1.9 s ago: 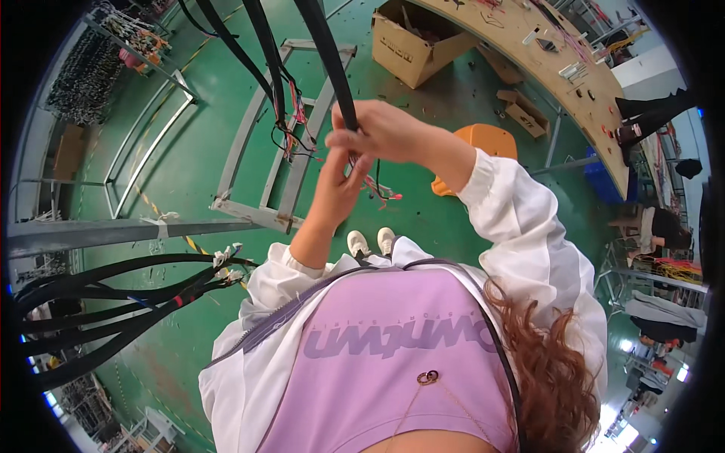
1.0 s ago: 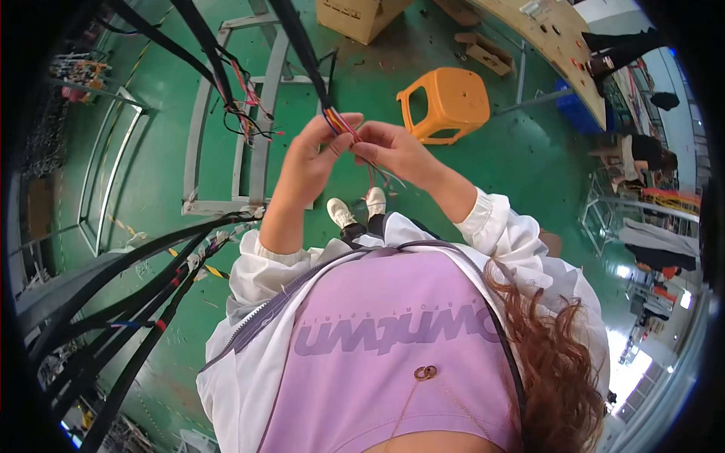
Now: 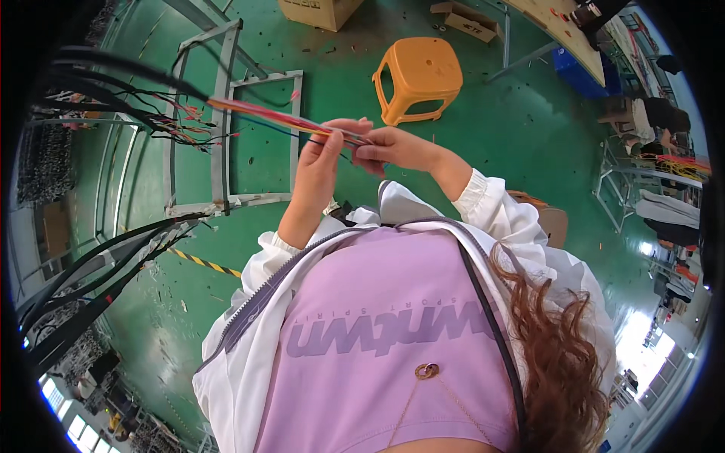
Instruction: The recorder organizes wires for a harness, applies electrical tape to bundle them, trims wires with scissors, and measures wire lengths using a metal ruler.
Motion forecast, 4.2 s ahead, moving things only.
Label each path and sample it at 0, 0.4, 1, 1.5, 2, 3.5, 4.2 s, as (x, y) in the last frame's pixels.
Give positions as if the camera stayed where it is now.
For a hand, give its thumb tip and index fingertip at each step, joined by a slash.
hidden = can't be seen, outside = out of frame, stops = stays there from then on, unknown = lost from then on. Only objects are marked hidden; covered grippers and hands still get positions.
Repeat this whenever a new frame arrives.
black-sleeved wire harness with colored wire ends: (208, 100) (206, 88) (204, 93) (195, 99) (193, 94) (208, 100) (182, 107)
left hand: (335, 130)/(354, 124) (338, 118)/(357, 123) (348, 127)/(356, 120) (323, 125)/(327, 119) (301, 115)/(306, 110) (352, 149)/(374, 145) (90, 84)/(119, 68)
right hand: (358, 153)/(357, 161) (394, 170)/(382, 170) (416, 160)/(405, 171) (443, 174)/(430, 184) (433, 183)/(429, 198) (339, 96)/(318, 84) (200, 13)/(164, 52)

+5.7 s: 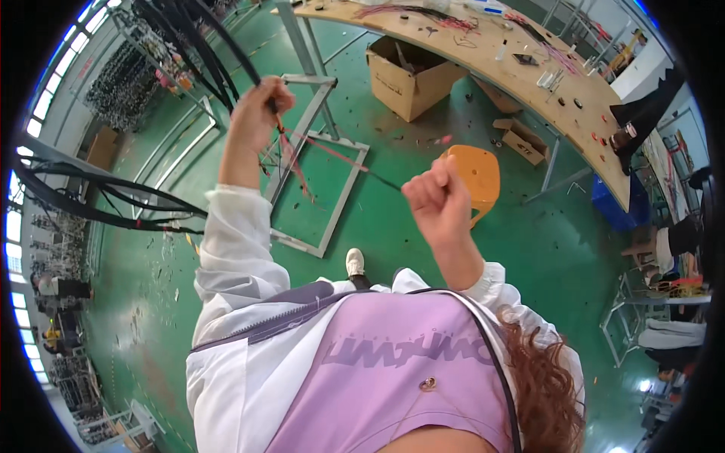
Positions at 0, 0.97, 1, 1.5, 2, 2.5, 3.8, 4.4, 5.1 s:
black-sleeved wire harness with colored wire ends: (273, 109) (264, 101) (264, 99) (243, 56) (237, 48) (243, 60) (276, 73) (193, 64) (254, 90)
left hand: (264, 78)/(278, 83) (277, 108)/(282, 110) (277, 105)/(283, 107) (263, 53)/(266, 57) (250, 41)/(253, 46) (216, 40)/(222, 48) (196, 38)/(203, 43) (203, 55)/(206, 61) (257, 85)/(253, 102)
right hand: (457, 160)/(447, 187) (398, 130)/(389, 135) (401, 128)/(392, 132) (408, 66)/(402, 70) (379, 49)/(376, 51) (343, 46)/(340, 49) (349, 33)/(346, 41) (349, 59)/(351, 69) (349, 70)/(358, 80)

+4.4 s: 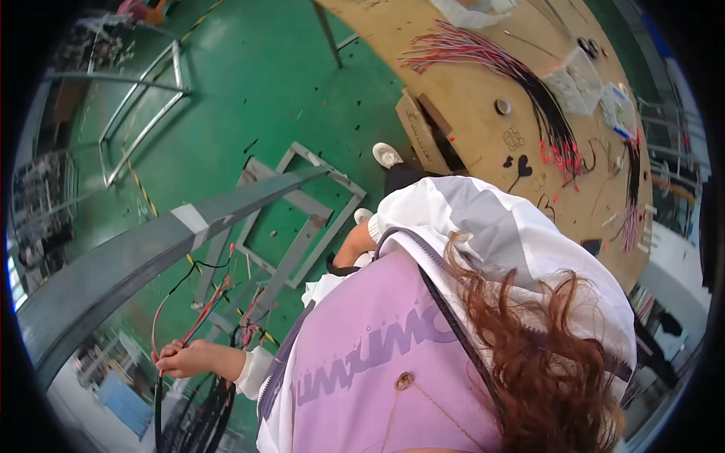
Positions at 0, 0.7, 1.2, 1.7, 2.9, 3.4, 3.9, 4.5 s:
black-sleeved wire harness with colored wire ends: (159, 379) (259, 424) (238, 358) stops
left hand: (156, 367)/(158, 353) (252, 412)/(250, 403) (244, 353)/(244, 347) (186, 173)/(196, 173) outside outside outside unknown
right hand: (356, 270)/(355, 281) (351, 283)/(360, 286) (295, 140)/(305, 147) (233, 38)/(237, 41) outside outside outside unknown

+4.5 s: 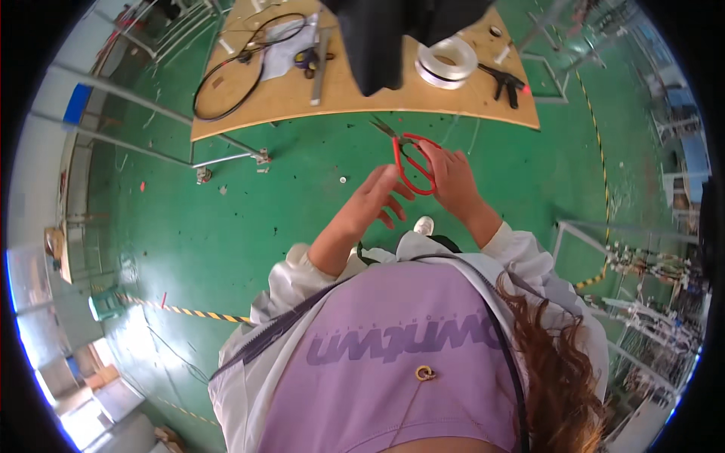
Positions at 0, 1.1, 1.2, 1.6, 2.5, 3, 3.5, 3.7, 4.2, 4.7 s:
red-handled scissors: (408, 153) (515, 187) (515, 187) (556, 189) (604, 136) (567, 40) outside outside outside hidden
metal ruler: (321, 66) hidden hidden (316, 151) (548, 63) (503, 25) outside outside outside hidden
left hand: (394, 174)/(405, 180) (366, 100)/(365, 105) (357, 98)/(358, 103) (351, 175)/(348, 172) (564, 89)/(562, 89) (532, 39)/(530, 39) outside outside outside outside
right hand: (431, 173)/(426, 148) (503, 194)/(508, 194) (505, 190)/(508, 191) (547, 193)/(545, 193) (599, 136)/(592, 143) (561, 41)/(560, 46) outside outside outside outside

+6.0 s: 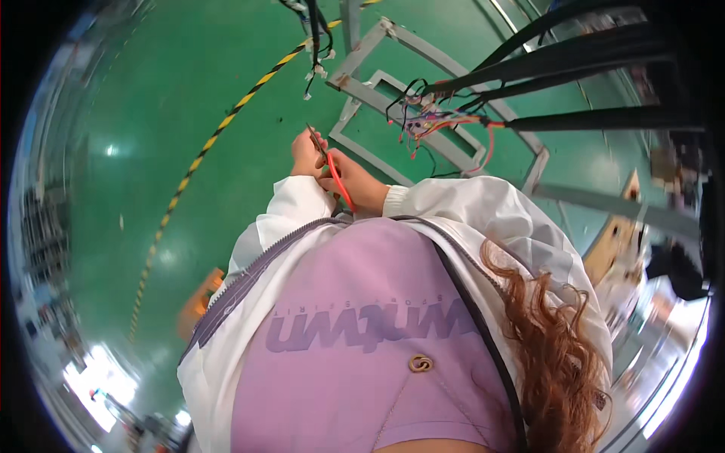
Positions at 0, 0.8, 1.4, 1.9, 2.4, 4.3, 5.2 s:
black-sleeved wire harness with colored wire ends: (510, 125) (510, 125) (520, 201) (507, 286) (475, 327) (455, 368) (379, 363)
red-handled scissors: (332, 170) (344, 222) (426, 276) (387, 304) (360, 322) (347, 309) (374, 363)
left hand: (310, 127)/(314, 133) (356, 186)/(359, 187) (466, 195)/(482, 187) (473, 249)/(474, 266) (462, 274)/(465, 286) (409, 300)/(426, 281) (363, 269)/(359, 271)
right hand: (320, 187)/(317, 169) (337, 211)/(356, 195) (411, 262)/(423, 244) (380, 323)/(362, 278) (363, 340)/(344, 289) (345, 306)/(333, 281) (405, 389)/(353, 340)

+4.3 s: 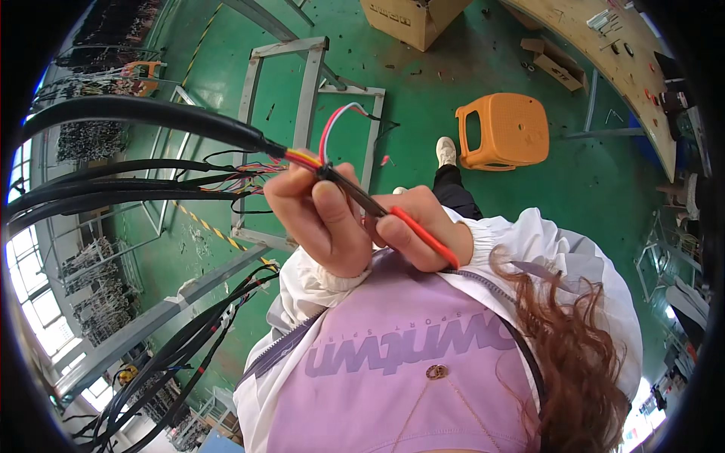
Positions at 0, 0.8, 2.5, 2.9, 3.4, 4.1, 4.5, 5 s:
black-sleeved wire harness with colored wire ends: (278, 149) (356, 205) (318, 197) (287, 156) (302, 167) (312, 164) (290, 147) (264, 121)
red-handled scissors: (397, 217) (433, 172) (452, 166) (432, 135) (346, 168) (356, 183) (457, 139) (486, 76)
left hand: (320, 185)/(311, 169) (362, 209)/(372, 209) (358, 203)/(360, 197) (316, 196)/(329, 177) (318, 208)/(339, 186) (326, 219)/(343, 253) (320, 191)/(334, 215) (299, 120)/(318, 137)
right hand: (375, 231)/(376, 238) (448, 117)/(422, 203) (450, 165)/(421, 205) (395, 132)/(396, 124) (322, 197)/(321, 192) (337, 192)/(327, 185) (428, 120)/(429, 118) (469, 68)/(478, 71)

